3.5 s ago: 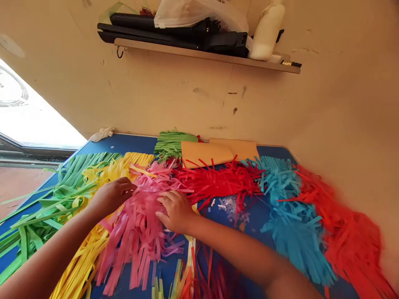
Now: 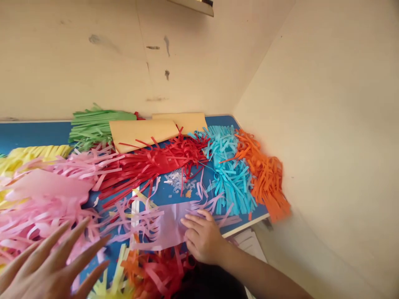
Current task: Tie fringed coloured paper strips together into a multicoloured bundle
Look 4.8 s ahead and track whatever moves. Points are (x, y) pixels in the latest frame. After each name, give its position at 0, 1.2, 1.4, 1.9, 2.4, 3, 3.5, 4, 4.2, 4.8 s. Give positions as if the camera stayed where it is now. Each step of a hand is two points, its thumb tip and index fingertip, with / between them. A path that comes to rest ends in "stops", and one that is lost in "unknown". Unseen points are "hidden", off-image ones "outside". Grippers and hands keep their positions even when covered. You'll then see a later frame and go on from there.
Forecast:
pink fringed paper sheet: (170, 224) (177, 215) (177, 214) (177, 213) (177, 211) (177, 209) stops
left hand: (118, 266)/(137, 238) (162, 213)/(158, 221) (161, 213)/(157, 222) (163, 214)/(166, 211) (159, 224)/(166, 222) (161, 217)/(164, 219) (163, 208)/(157, 218) (163, 211)/(167, 212) (168, 212)/(167, 212) (159, 216)/(160, 216)
right hand: (187, 240)/(183, 240) (186, 204)/(190, 210) (184, 201)/(190, 209) (187, 200)/(190, 201) (192, 221)/(186, 216) (190, 213)/(192, 210) (190, 201)/(195, 206) (184, 209)/(184, 211) (183, 204)/(185, 207) (190, 203)/(194, 204)

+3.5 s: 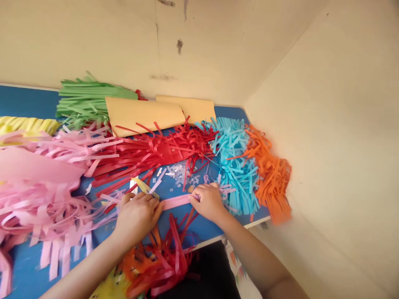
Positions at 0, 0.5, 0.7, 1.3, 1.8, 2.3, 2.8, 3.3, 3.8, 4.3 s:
pink fringed paper sheet: (176, 202) (176, 200) (177, 199) (177, 201) (175, 200) (180, 200) (178, 203) (179, 202) (181, 202) (149, 273)
left hand: (162, 201)/(154, 210) (163, 205)/(166, 205) (168, 207)/(167, 206) (157, 210)/(158, 209) (158, 201)/(159, 202) (172, 203)/(171, 203) (159, 212)/(166, 207) (166, 203)/(162, 206) (174, 204)/(179, 203) (126, 274)/(143, 266)
right hand: (190, 195)/(196, 201) (185, 204)/(184, 205) (184, 198)/(186, 201) (191, 197)/(195, 199) (193, 194)/(191, 196) (187, 195)/(189, 197) (189, 199)/(188, 201) (191, 196)/(193, 198) (184, 198)/(188, 202) (139, 289)/(147, 260)

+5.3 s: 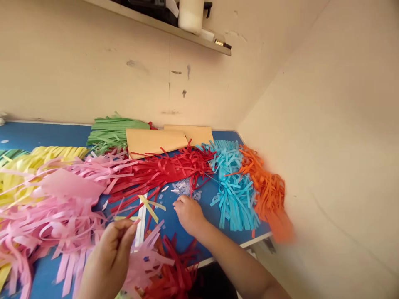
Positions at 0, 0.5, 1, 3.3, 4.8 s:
pink fringed paper sheet: (169, 249) (171, 243) (179, 235) hidden (156, 276)
white string: hidden hidden hidden (205, 277) (181, 251)
right hand: (177, 207)/(174, 208) (176, 234)/(175, 231) (182, 236)/(181, 232) (216, 278)/(215, 280) (187, 258)/(181, 266)

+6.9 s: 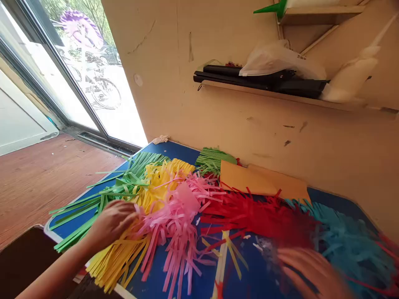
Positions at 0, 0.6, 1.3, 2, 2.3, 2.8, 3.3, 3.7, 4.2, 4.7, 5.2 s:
yellow fringed paper sheet: (153, 193) (154, 194) (162, 186) (158, 187) (136, 177) (238, 221) (263, 282) outside (270, 290) (265, 283) (280, 287)
left hand: (139, 213)/(138, 220) (131, 209)/(129, 203) (168, 192)/(162, 190) (157, 194)/(152, 191) (114, 152)/(107, 147) (232, 253)/(238, 239) outside outside outside (248, 267)/(241, 272) (250, 266)/(249, 264)
right hand: (285, 273)/(277, 260) (178, 187)/(175, 181) (176, 203)/(176, 202) (161, 215)/(161, 206) (164, 217)/(163, 207) (260, 219)/(236, 206) outside outside outside (273, 277)/(275, 284) (315, 287)/(308, 281)

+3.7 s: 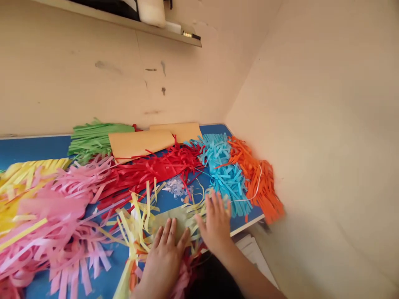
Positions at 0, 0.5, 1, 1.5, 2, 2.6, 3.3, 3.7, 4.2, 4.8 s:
yellow fringed paper sheet: (175, 221) (170, 217) (170, 215) (175, 210) (170, 213) (167, 210) (166, 208) (163, 212) (169, 213) (168, 213)
left hand: (173, 246)/(188, 228) (164, 231)/(165, 235) (157, 216)/(156, 222) (158, 214)/(159, 213) (157, 223)/(163, 218) (156, 215)/(156, 219) (155, 214)/(161, 214) (154, 218)/(161, 217) (153, 219)/(152, 222) (153, 219)/(158, 218)
right hand: (194, 220)/(199, 200) (187, 217)/(182, 219) (180, 205)/(182, 208) (198, 191)/(195, 191) (186, 214)/(177, 213) (179, 206)/(183, 210) (175, 212)/(176, 211) (171, 213)/(173, 213) (180, 206)/(186, 208) (180, 207)/(180, 209)

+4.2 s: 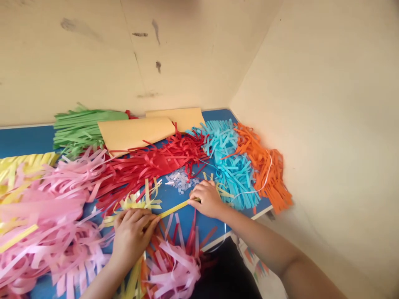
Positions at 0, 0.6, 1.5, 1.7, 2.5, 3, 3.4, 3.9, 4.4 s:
yellow fringed paper sheet: (174, 209) (174, 210) (173, 212) (176, 210) (178, 207) (164, 215) (133, 259) (116, 269) (76, 259)
left hand: (158, 216)/(157, 218) (157, 216)/(163, 215) (154, 223)/(160, 220) (160, 220)/(159, 220) (169, 214)/(175, 213) (145, 221)/(160, 214) (94, 255)/(104, 247) (93, 249)/(101, 238) (61, 252)/(65, 242)
right hand: (185, 201)/(191, 202) (186, 202)/(185, 204) (187, 204)/(188, 207) (189, 203)/(193, 204) (185, 203)/(189, 206) (164, 209)/(168, 211) (96, 252)/(116, 245) (58, 257)/(89, 233) (155, 211)/(155, 210)

